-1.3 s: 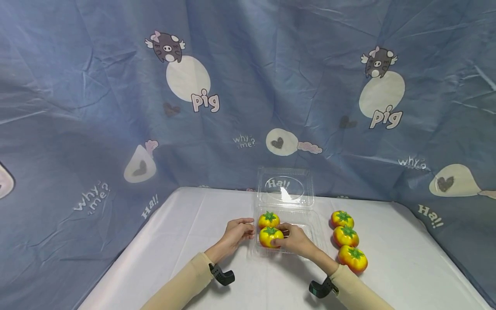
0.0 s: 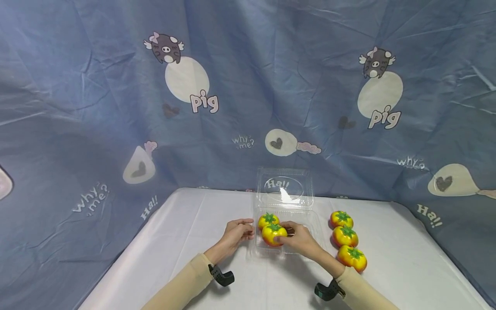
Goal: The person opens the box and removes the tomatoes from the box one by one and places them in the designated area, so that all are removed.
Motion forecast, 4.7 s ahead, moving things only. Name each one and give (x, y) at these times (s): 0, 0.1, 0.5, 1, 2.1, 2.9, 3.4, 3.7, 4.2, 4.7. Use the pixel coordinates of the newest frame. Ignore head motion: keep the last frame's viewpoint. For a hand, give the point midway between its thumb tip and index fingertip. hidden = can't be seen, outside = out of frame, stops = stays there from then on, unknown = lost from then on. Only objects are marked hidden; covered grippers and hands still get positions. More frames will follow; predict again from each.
yellow-red tomato with green top: (274, 235) (274, 234) (280, 234) (286, 238) (297, 247) (305, 256) (315, 263) (320, 265) (337, 269) (351, 276)
right hand: (272, 232) (272, 232) (277, 231) (284, 235) (295, 244) (303, 253) (314, 260) (319, 262) (335, 266) (347, 272)

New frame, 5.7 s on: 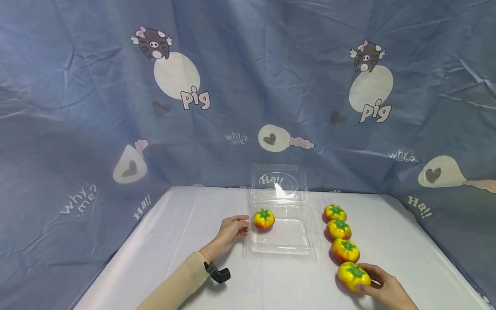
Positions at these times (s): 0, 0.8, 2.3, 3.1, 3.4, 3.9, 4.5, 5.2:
right hand: (350, 275) (350, 274) (354, 250) (337, 233) (331, 231) (319, 225) (301, 220) (286, 218)

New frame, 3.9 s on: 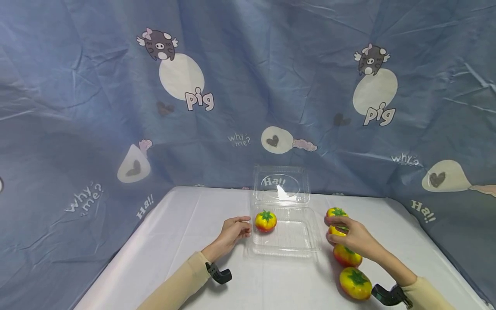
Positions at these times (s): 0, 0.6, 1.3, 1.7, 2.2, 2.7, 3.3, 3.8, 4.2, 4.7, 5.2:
right hand: (321, 228) (303, 222) (288, 220) (279, 220) (273, 218) (268, 216) (265, 218) stops

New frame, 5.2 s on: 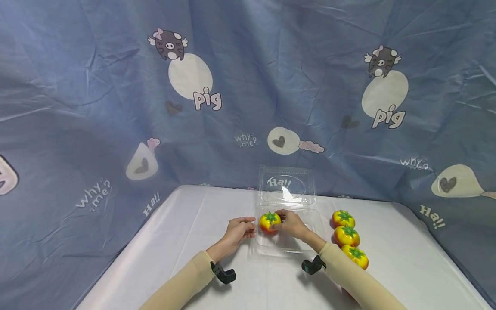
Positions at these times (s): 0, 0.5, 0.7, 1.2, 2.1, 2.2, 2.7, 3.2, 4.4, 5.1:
yellow-red tomato with green top: (270, 223) (271, 223) (272, 224) (273, 224) (280, 222) (281, 223) (287, 224) (293, 224) (319, 226) (338, 232)
right hand: (268, 221) (269, 222) (270, 222) (271, 222) (277, 220) (278, 220) (285, 221) (291, 222) (317, 223) (336, 229)

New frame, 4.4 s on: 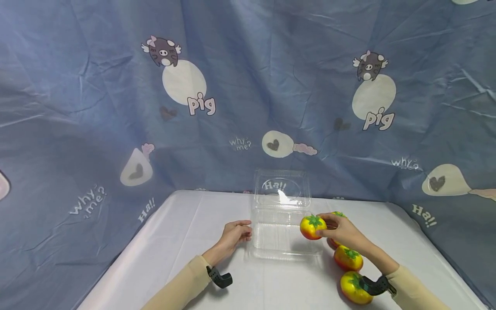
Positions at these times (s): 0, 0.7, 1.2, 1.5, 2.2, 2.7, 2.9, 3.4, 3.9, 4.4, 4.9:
yellow-red tomato with green top: (313, 227) (332, 232) (354, 235) (366, 238) (377, 246) (378, 254) (377, 255) (376, 258) stops
right hand: (311, 224) (330, 229) (352, 232) (363, 235) (375, 245) (377, 252) stops

